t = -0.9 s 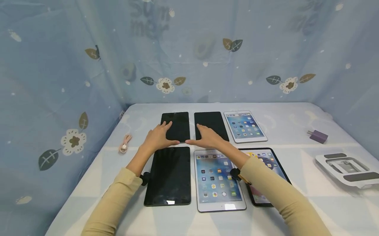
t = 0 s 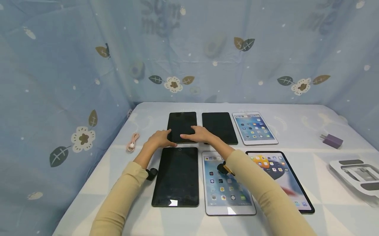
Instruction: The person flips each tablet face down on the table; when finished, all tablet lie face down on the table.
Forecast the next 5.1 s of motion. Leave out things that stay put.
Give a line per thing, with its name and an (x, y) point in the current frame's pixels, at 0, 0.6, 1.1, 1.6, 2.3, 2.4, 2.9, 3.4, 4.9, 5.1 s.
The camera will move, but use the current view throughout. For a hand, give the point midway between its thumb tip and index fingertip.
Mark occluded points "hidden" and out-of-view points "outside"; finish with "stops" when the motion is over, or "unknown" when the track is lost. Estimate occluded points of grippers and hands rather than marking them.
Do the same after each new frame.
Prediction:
gray tablet with black screen: (182, 127) (182, 127) (180, 124) (181, 120) (183, 118) (184, 118) (182, 117) (175, 117) (176, 123) (177, 127)
left hand: (171, 136) (171, 137) (173, 136) (176, 135) (182, 131) (182, 131) (180, 119) (171, 113) (160, 128) (162, 132)
right hand: (185, 131) (191, 130) (193, 126) (192, 120) (187, 114) (186, 113) (180, 113) (171, 123) (178, 141) (182, 141)

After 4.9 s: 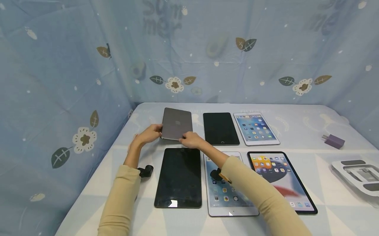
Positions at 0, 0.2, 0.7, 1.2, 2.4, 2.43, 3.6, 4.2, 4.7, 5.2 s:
gray tablet with black screen: (220, 128) (220, 128) (220, 128) (220, 128) (220, 128) (220, 128) (229, 120) (222, 119) (215, 117) (212, 120)
left hand: (162, 129) (164, 133) (182, 134) (205, 136) (208, 139) (208, 139) (224, 137) (221, 122) (210, 116) (203, 122)
right hand: (180, 142) (184, 142) (193, 131) (219, 123) (234, 136) (235, 136) (240, 118) (223, 125) (216, 134) (218, 136)

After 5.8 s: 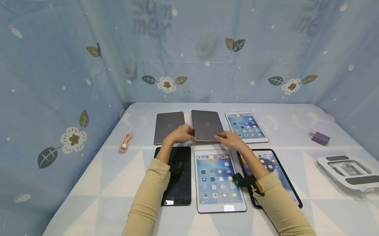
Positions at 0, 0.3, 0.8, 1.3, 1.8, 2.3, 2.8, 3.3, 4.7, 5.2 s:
white tablet with gold back: (246, 126) (246, 126) (246, 126) (246, 126) (246, 126) (245, 127) (246, 122) (251, 120) (242, 119) (236, 118)
left hand: (194, 134) (195, 142) (200, 142) (223, 142) (236, 144) (235, 144) (235, 143) (246, 142) (248, 118) (238, 117)
right hand: (215, 136) (215, 137) (227, 131) (249, 131) (261, 135) (267, 133) (262, 125) (265, 118) (246, 120) (239, 128)

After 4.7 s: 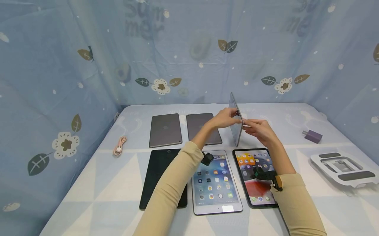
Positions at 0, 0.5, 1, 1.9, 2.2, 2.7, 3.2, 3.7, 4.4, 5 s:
white tablet with gold back: (236, 119) (230, 119) (225, 119) (230, 125) (235, 127) stops
left hand: (241, 118) (232, 117) (224, 124) (222, 137) (225, 139) (226, 142) (208, 128) (171, 138) (157, 160) (160, 165)
right hand: (240, 121) (234, 128) (230, 132) (236, 137) (242, 139) (243, 138) (222, 132) (190, 143) (181, 157) (181, 153)

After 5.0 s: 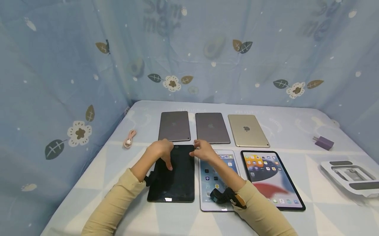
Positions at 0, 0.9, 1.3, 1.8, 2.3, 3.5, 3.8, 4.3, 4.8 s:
large gray tablet with black screen: (174, 172) (176, 167) (182, 164) (185, 163) (188, 163) (182, 162) (178, 162) (175, 165) (174, 172)
left hand: (169, 160) (172, 160) (179, 155) (183, 156) (187, 156) (178, 135) (171, 137) (160, 145) (158, 156)
right hand: (190, 150) (188, 138) (193, 133) (193, 133) (193, 134) (182, 145) (181, 152) (183, 157) (186, 162)

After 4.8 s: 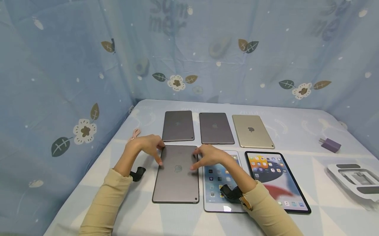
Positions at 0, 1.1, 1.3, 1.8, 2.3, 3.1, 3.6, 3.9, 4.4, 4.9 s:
white tablet with lit screen: (225, 180) (225, 180) (226, 179) (224, 176) (224, 176) (226, 171) (228, 167) (226, 166) (230, 166) (226, 167)
left hand: (162, 155) (204, 166) (203, 165) (203, 163) (203, 166) (209, 166) (217, 162) (218, 160) (225, 155) (220, 141)
right hand: (190, 161) (234, 161) (233, 162) (231, 159) (232, 157) (231, 145) (228, 138) (225, 134) (227, 134) (219, 141)

